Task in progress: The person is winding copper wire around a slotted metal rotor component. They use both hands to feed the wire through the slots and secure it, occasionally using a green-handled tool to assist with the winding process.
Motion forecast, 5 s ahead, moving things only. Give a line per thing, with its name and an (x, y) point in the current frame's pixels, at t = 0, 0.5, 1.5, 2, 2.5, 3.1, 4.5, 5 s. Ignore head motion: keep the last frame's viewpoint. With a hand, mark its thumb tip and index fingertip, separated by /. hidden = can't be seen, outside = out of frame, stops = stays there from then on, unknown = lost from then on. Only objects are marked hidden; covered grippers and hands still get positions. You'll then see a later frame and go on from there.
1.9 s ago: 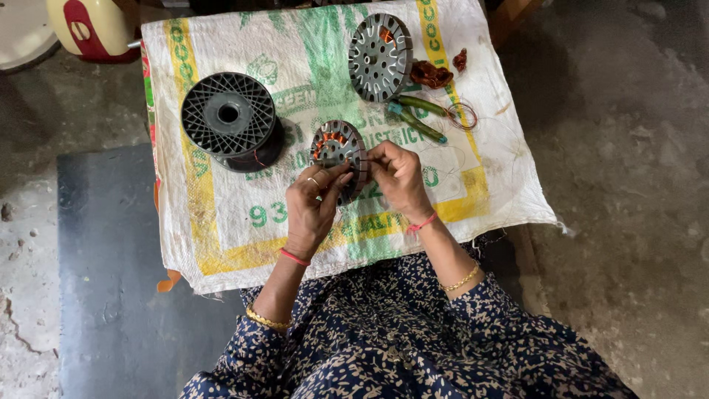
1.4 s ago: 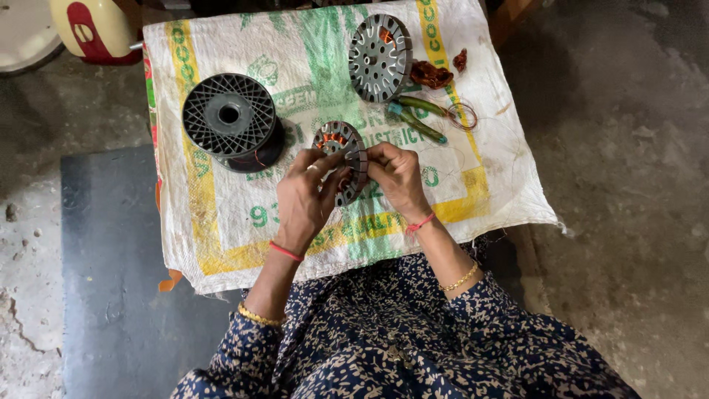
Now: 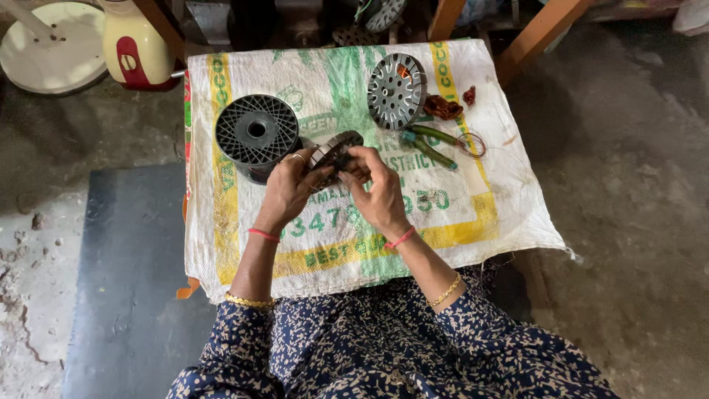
slotted metal rotor with ring of copper coils: (333, 158) (337, 164) (338, 171) (340, 172) (345, 171) (342, 173) (377, 187) (376, 188)
left hand: (328, 169)/(321, 163) (328, 162)/(330, 160) (337, 164)/(324, 171) (341, 166)/(328, 167) (341, 167)/(334, 161) (331, 169)/(332, 167) (400, 228)/(376, 188) (437, 246)/(442, 223)
right hand: (345, 171)/(351, 151) (344, 169)/(349, 150) (352, 165)/(354, 155) (356, 154)/(362, 156) (363, 163)/(363, 165) (353, 175)/(351, 170) (401, 188)/(397, 183) (400, 175)/(398, 193)

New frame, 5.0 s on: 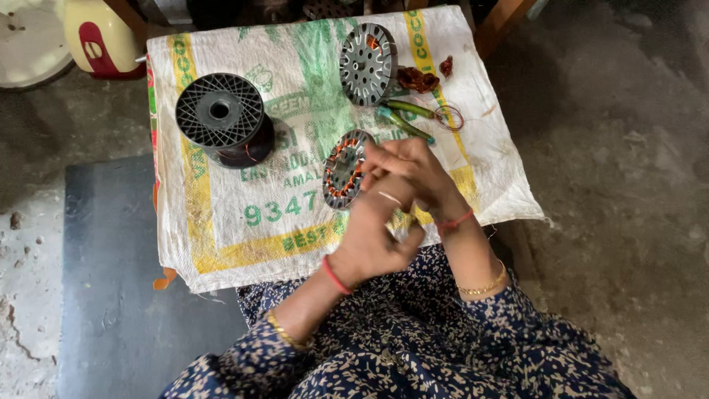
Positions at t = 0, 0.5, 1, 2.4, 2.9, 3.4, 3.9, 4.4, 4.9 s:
slotted metal rotor with ring of copper coils: (349, 170) (362, 165) (352, 161) (352, 161) (352, 161) (362, 156) (345, 153) (310, 166) (314, 173)
left hand: (411, 225)/(414, 201) (385, 180)/(359, 141) (361, 209)/(341, 194) (344, 271)/(340, 277) (286, 232)/(293, 235) (401, 175)/(372, 121) (366, 163)/(349, 134) (319, 179)/(298, 135) (329, 192)/(303, 154)
right hand: (371, 154)/(371, 173) (401, 145)/(399, 134) (408, 129)/(409, 141) (393, 126)/(403, 135) (406, 141)/(409, 150) (405, 137)/(408, 152) (400, 129)/(403, 140) (417, 154)/(424, 158) (463, 79)/(474, 73)

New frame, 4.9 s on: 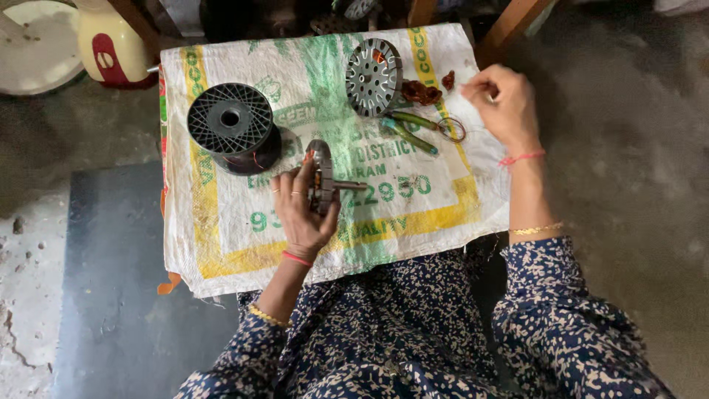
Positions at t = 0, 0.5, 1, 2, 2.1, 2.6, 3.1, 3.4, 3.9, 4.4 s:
slotted metal rotor with ring of copper coils: (319, 177) (333, 181) (341, 183) (333, 175) stops
thin copper wire strand: hidden hidden hidden (355, 176) (354, 178) (374, 167) (393, 172) (408, 183) (363, 179) (339, 167)
left hand: (333, 195)/(309, 159) (360, 204)/(327, 160) (369, 212)/(333, 164) (358, 214)/(290, 138) (355, 214)/(290, 133) (353, 224)/(305, 149) (400, 193)/(392, 172) (399, 201)/(395, 198) (362, 189)/(360, 188) (312, 168)/(306, 175)
right hand: (463, 88)/(474, 83) (357, 159)/(348, 145) (371, 183)/(367, 183) (368, 184)/(365, 185) (370, 182)/(364, 184) (390, 165)/(395, 173) (398, 172)/(395, 169) (417, 176)/(409, 165) (367, 177)/(367, 174) (361, 168)/(364, 169)

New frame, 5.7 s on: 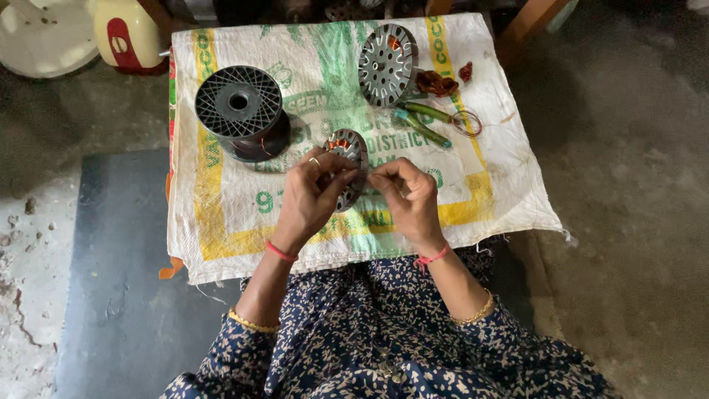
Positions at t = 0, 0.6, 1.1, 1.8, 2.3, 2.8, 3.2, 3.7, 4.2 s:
thin copper wire strand: (363, 171) (362, 161) (365, 164) (357, 162) (332, 161) (338, 194) (357, 177) (361, 167) (362, 173)
left hand: (350, 174)/(349, 169) (349, 169)/(348, 166) (346, 166)/(345, 164) (339, 153)/(335, 155) (295, 161)/(291, 168) (336, 203)/(331, 203) (342, 183)/(341, 183) (348, 170)/(346, 160) (350, 178)/(346, 172)
right hand: (372, 178)/(372, 178) (369, 159)/(375, 164) (381, 170)/(385, 172) (377, 164)/(376, 167) (376, 161)/(382, 163) (341, 202)/(343, 180) (365, 181)/(365, 183) (369, 167)/(374, 171) (368, 172)/(376, 177)

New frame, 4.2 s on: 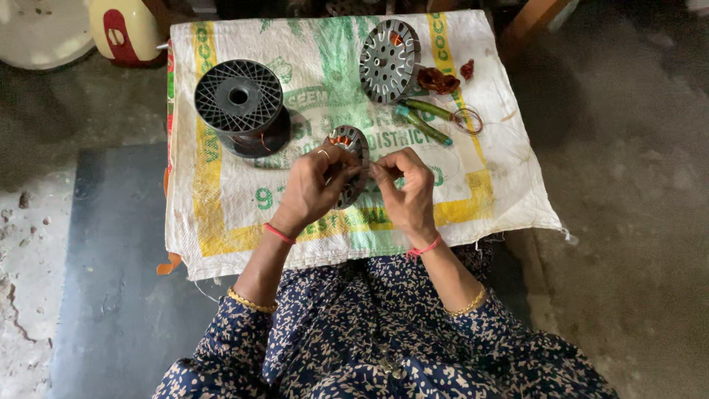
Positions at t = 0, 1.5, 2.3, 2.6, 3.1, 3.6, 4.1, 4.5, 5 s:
thin copper wire strand: (366, 166) (344, 161) (347, 184) (365, 168) (370, 168) (374, 170) (361, 152) (320, 154) (310, 161)
left hand: (353, 171)/(349, 165) (312, 159)/(307, 165) (342, 185)/(345, 177) (353, 176)/(359, 165) (351, 172)/(346, 170) (351, 170)/(350, 167) (284, 130)/(298, 142) (267, 132)/(273, 147) (255, 162)/(261, 172)
right hand: (371, 165)/(379, 170) (379, 165)/(376, 164) (351, 190)/(350, 186) (373, 168)/(376, 165) (384, 161)/(388, 164) (389, 173)/(392, 175) (380, 155)/(384, 155) (374, 160)/(376, 159) (372, 168)/(375, 163)

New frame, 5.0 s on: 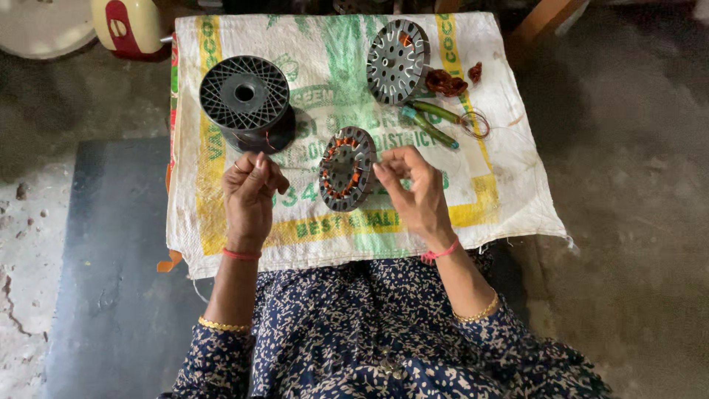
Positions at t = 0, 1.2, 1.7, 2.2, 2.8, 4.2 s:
slotted metal rotor with ring of copper coils: (347, 168) (347, 168) (349, 169) (360, 144) (354, 125) (355, 127)
thin copper wire strand: (318, 162) (330, 171) (328, 171) (338, 146) (330, 137) (330, 138)
left hand: (261, 161)/(267, 172) (320, 175)/(322, 181) (323, 174)/(323, 178) (337, 150)/(334, 148) (323, 141)/(325, 135) (320, 144)/(326, 135)
right hand: (380, 171)/(383, 165) (434, 142)/(412, 138) (354, 164)/(346, 171) (365, 156)/(360, 164) (379, 136)/(359, 122) (376, 135)/(357, 132)

